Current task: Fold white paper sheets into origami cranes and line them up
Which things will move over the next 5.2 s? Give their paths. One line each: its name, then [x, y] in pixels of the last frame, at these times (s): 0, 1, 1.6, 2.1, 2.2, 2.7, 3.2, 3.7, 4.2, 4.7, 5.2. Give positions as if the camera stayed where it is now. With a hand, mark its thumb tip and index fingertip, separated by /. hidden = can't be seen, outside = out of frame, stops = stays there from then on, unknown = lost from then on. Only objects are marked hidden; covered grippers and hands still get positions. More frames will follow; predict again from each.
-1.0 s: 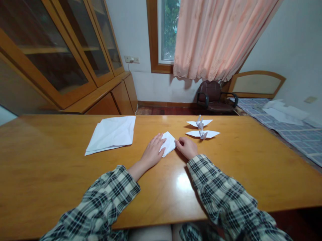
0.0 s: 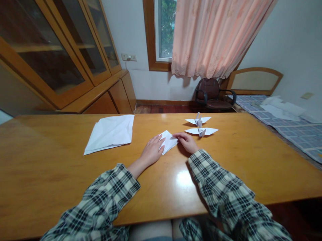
left hand: [164, 146]/[165, 139] [169, 153]/[171, 145] [168, 152]/[171, 144] [166, 150]/[169, 143] [165, 150]/[168, 142] [164, 148]/[170, 145] [165, 151]/[166, 149] [161, 150]/[166, 145] [165, 150]/[168, 143] stops
right hand: [179, 138]/[173, 137] [174, 139]/[171, 139] [175, 141]/[173, 140] [176, 141]/[174, 141] [178, 139]/[173, 138] [176, 142]/[173, 141] [172, 141]/[172, 141] [170, 141]/[171, 139] [171, 141]/[171, 139] [170, 142]/[170, 140] [173, 140]/[173, 140]

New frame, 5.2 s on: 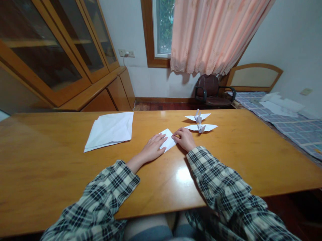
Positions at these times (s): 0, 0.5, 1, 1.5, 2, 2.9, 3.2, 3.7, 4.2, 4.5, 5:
left hand: [165, 148]/[168, 139] [164, 151]/[168, 138] [164, 151]/[168, 139] [164, 151]/[168, 138] [164, 151]/[168, 138] [159, 141]/[164, 136] [148, 140]/[157, 135] [151, 137]/[157, 136] stops
right hand: [173, 137]/[173, 137] [173, 137]/[174, 137] [166, 145]/[171, 138] [170, 139]/[175, 136] [175, 136]/[175, 136] [169, 142]/[167, 139] stops

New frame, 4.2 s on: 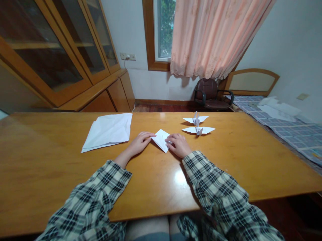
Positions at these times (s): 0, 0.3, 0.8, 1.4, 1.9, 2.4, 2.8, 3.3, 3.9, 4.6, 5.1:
left hand: [151, 138]/[156, 137] [152, 137]/[155, 136] [152, 139]/[155, 138] [153, 138]/[156, 138] [155, 139]/[156, 139] [158, 137]/[156, 137] [158, 137]/[156, 138] [159, 137]/[157, 137] [159, 137]/[157, 136] [155, 135]/[156, 134] [153, 135]/[158, 133]
right hand: [167, 144]/[165, 141] [167, 145]/[165, 141] [166, 144]/[165, 141] [166, 144]/[165, 141] [166, 147]/[162, 146] [167, 148]/[163, 147] [166, 149]/[164, 143] [166, 148]/[164, 144] [170, 148]/[163, 149] stops

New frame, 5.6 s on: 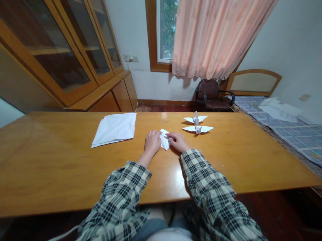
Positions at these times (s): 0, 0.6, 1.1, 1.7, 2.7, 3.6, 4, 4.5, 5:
right hand: [169, 140]/[165, 136] [167, 134]/[168, 133] [175, 134]/[172, 131] [177, 134]/[173, 134] [176, 135]/[172, 135] [174, 138]/[171, 134] stops

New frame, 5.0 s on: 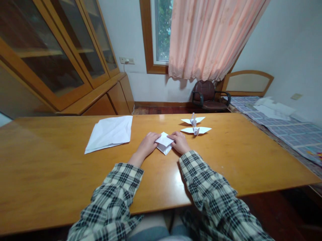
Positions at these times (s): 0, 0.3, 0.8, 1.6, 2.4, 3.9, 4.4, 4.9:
right hand: [172, 141]/[167, 137] [172, 140]/[167, 137] [173, 138]/[170, 138] [173, 136]/[171, 136] [171, 138]/[170, 133] [172, 134]/[167, 135] [171, 135]/[167, 134] [172, 137]/[167, 138]

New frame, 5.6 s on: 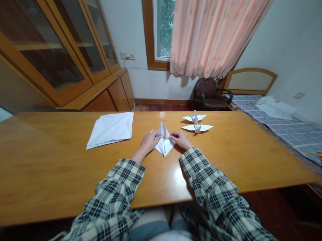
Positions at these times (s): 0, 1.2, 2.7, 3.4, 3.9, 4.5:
partly folded white origami paper: [165, 141] [166, 145] [166, 154] [166, 151] [163, 149] [166, 141]
left hand: [160, 137]/[159, 137] [164, 136]/[160, 142] [167, 139]/[161, 145] [164, 135]/[164, 139] [159, 130]/[159, 136] [161, 137]/[161, 138]

